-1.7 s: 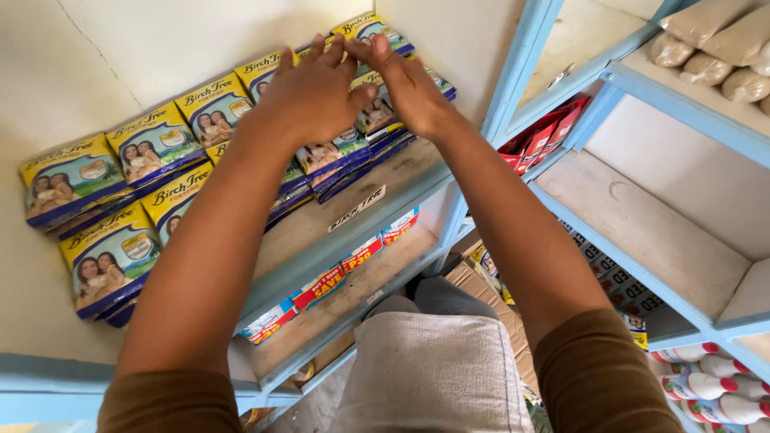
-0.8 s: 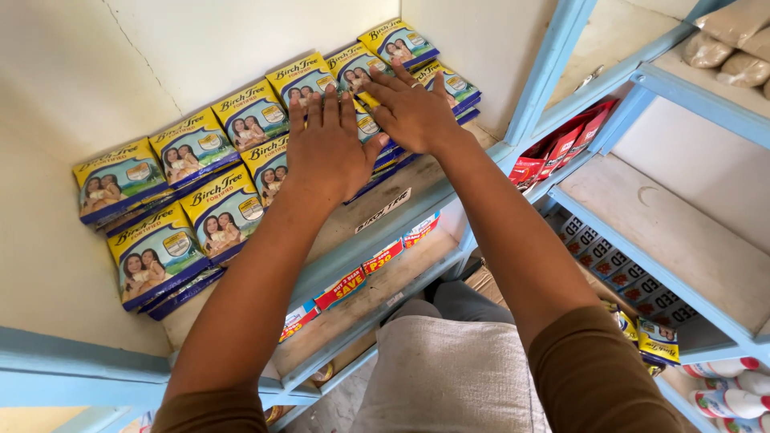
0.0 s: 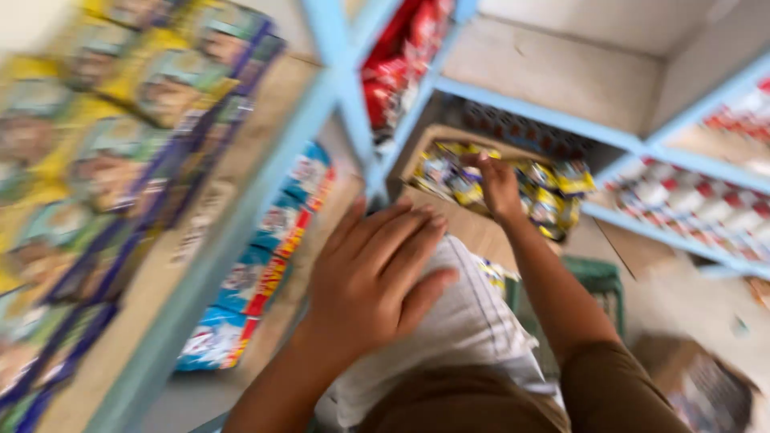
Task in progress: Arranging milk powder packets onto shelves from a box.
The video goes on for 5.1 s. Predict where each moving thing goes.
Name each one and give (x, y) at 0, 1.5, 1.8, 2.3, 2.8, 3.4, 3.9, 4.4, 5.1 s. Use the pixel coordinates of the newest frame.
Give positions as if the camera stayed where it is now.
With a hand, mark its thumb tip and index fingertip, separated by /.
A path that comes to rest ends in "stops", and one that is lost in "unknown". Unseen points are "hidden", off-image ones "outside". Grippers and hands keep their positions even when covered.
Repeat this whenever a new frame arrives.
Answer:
yellow Birch Tree milk powder packet: hidden (497, 155) (511, 176) (477, 255) (470, 250) (410, 284) (420, 303) (389, 286) (393, 283)
left hand: (451, 275)/(437, 223) (464, 225)/(468, 218) (469, 228)/(471, 224) (463, 242)/(460, 215) (432, 271)/(427, 240) (384, 237)/(390, 211) (439, 331)/(418, 245) (383, 250)/(344, 229) (401, 267)/(359, 227)
right hand: (483, 154)/(465, 160) (501, 172)/(502, 173) (515, 192)/(514, 192) (503, 297)/(488, 257) (474, 258)/(480, 238) (454, 343)/(450, 301) (430, 305)/(449, 271) (411, 263)/(413, 230) (422, 263)/(427, 227)

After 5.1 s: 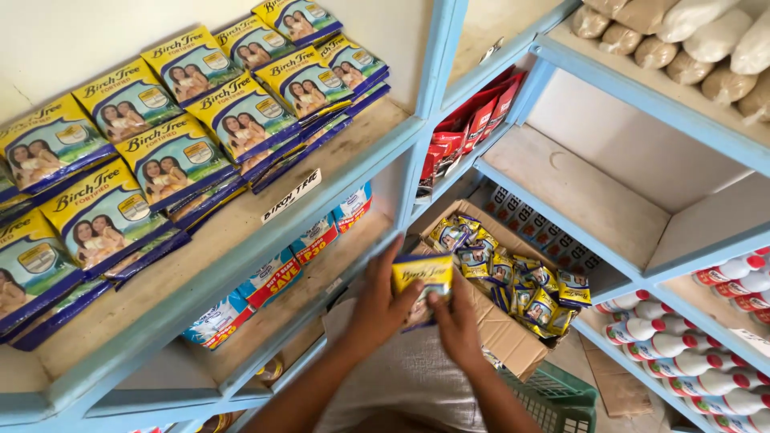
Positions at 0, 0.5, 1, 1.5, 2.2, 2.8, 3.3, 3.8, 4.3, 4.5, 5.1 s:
yellow Birch Tree milk powder packet: (422, 286) (423, 34) (357, 4) (355, 34) (364, 56) (308, 28) (308, 28) (308, 28) (308, 28) (308, 28) hidden
left hand: (420, 285)/(396, 239) (370, 45)/outside (333, 15)/outside (339, 38)/outside (365, 51)/(345, 16) (352, 12)/outside (332, 114)/(301, 64) (332, 113)/(293, 69) (338, 110)/(310, 55) (348, 111)/(308, 50) (467, 210)/(461, 142)
right hand: (432, 294)/(445, 265) (417, 77)/(480, 15) (351, 56)/(394, 10) (347, 74)/(392, 45) (370, 95)/(382, 66) (384, 89)/(370, 68) (314, 48)/(299, 29) (315, 47)/(299, 28) (311, 47)/(298, 30) (307, 46)/(294, 22) (557, 226)/(529, 209)

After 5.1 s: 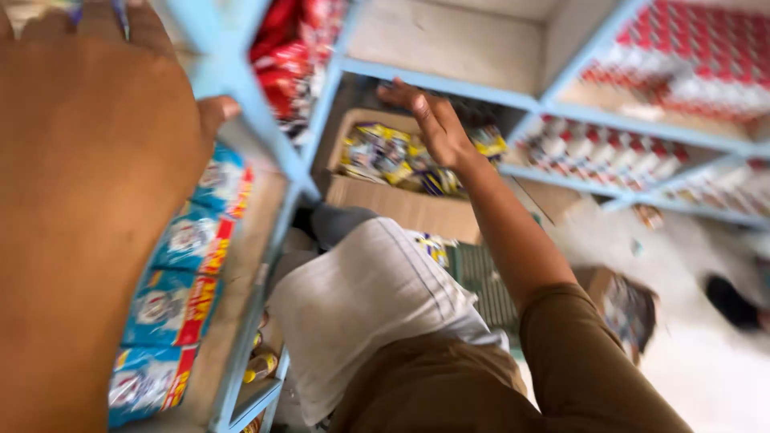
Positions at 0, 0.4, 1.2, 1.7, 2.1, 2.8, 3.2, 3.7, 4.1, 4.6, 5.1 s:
yellow Birch Tree milk powder packet: hidden hidden (482, 196) (439, 187) (391, 217) (331, 255) (346, 287) (348, 314) (338, 290) (303, 266) (206, 271)
left hand: (313, 138)/(259, 61) (414, 237)/(400, 214) (423, 244)/(415, 222) (419, 224)/(395, 181) (385, 253)/(385, 244) (333, 267)/(294, 254) (343, 279)/(336, 271) (336, 293)/(319, 301) (361, 315)/(312, 267) (322, 288)/(301, 267) (251, 291)/(224, 258)
right hand: (416, 104)/(387, 97) (477, 208)/(468, 213) (479, 210)/(477, 206) (467, 190)/(474, 168) (444, 164)/(457, 132) (372, 244)/(371, 239) (353, 278)/(355, 262) (346, 278)/(352, 273) (368, 242)/(368, 245) (355, 265)/(367, 225) (325, 249)/(309, 224)

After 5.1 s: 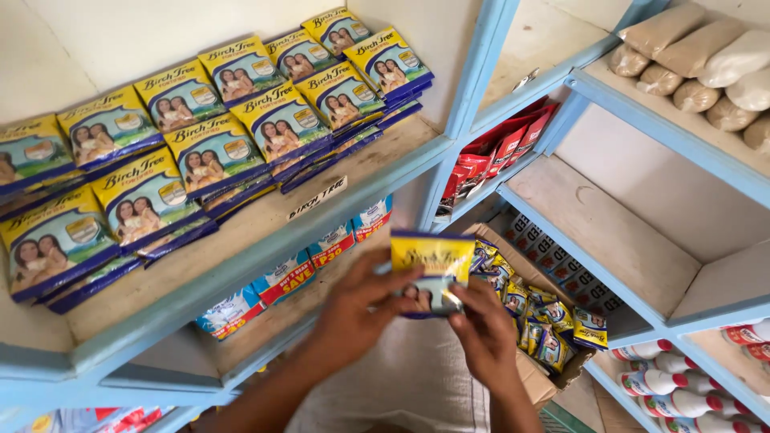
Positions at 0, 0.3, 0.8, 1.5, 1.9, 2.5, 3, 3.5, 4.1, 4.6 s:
yellow Birch Tree milk powder packet: (431, 274) (437, 220) (369, 90) (299, 31) (290, 29) (280, 30) (300, 42) stops
left hand: (410, 305)/(419, 271) (404, 260)/(424, 225) (363, 61)/(363, 23) (302, 32)/(307, 24) (281, 24)/(291, 21) (346, 40)/(322, 19) (351, 56)/(324, 15) (352, 41)/(323, 3) (493, 335)/(488, 320) (461, 344)/(461, 334)
right hand: (456, 315)/(463, 290) (461, 253)/(476, 234) (423, 117)/(421, 82) (316, 118)/(322, 72) (301, 94)/(306, 59) (345, 73)/(370, 43) (332, 84)/(358, 44) (355, 62)/(370, 40) (490, 317)/(494, 303) (515, 408)/(502, 405)

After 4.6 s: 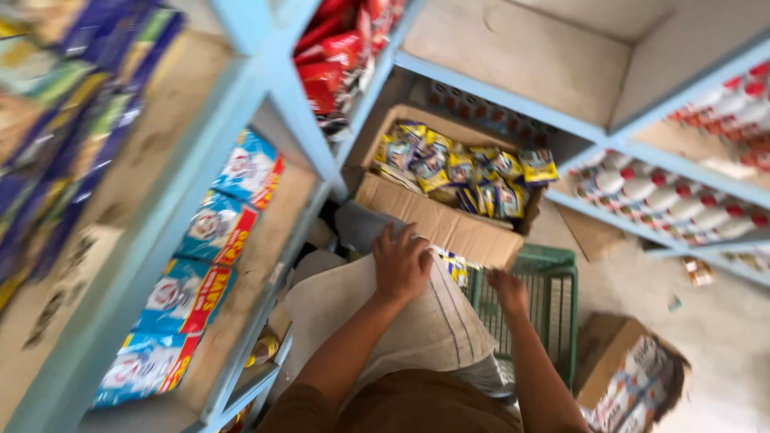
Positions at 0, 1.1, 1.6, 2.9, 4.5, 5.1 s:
yellow Birch Tree milk powder packet: hidden (497, 179) (489, 175) (358, 305) outside (264, 416)
left hand: (429, 254)/(425, 245) (430, 227)/(435, 215) (427, 228)/(433, 215) (368, 327)/(345, 295) outside (233, 365)/(192, 374)
right hand: (504, 269)/(492, 269) (482, 192)/(483, 187) (467, 189)/(488, 172) (394, 272)/(387, 264) (379, 392)/(383, 400) (335, 363)/(342, 273)

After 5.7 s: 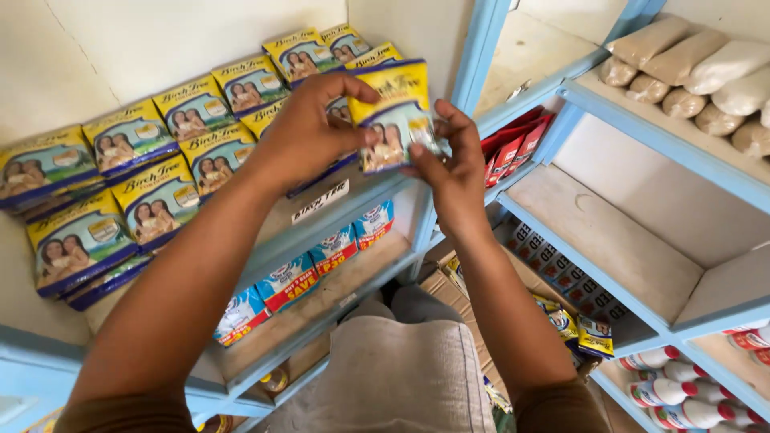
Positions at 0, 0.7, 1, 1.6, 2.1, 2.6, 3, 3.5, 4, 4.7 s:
yellow Birch Tree milk powder packet: (392, 115) (367, 31) (355, 49) (343, 42) (346, 42) (355, 47) (355, 47) (355, 47) (355, 47) hidden
left hand: (377, 142)/(374, 108) (356, 26)/(345, 11) (342, 39)/(334, 36) (330, 40)/(316, 38) (323, 64)/(300, 36) (323, 67)/(300, 32) (330, 50)/(302, 23) (369, 125)/(363, 86) (352, 115)/(339, 58) (311, 143)/(294, 99)
right hand: (415, 149)/(439, 108) (386, 48)/(392, 20) (378, 45)/(377, 19) (346, 60)/(343, 36) (332, 51)/(326, 41) (318, 40)/(321, 26) (385, 67)/(353, 25) (412, 102)/(384, 61) (436, 118)/(406, 65) (490, 307)/(485, 261)

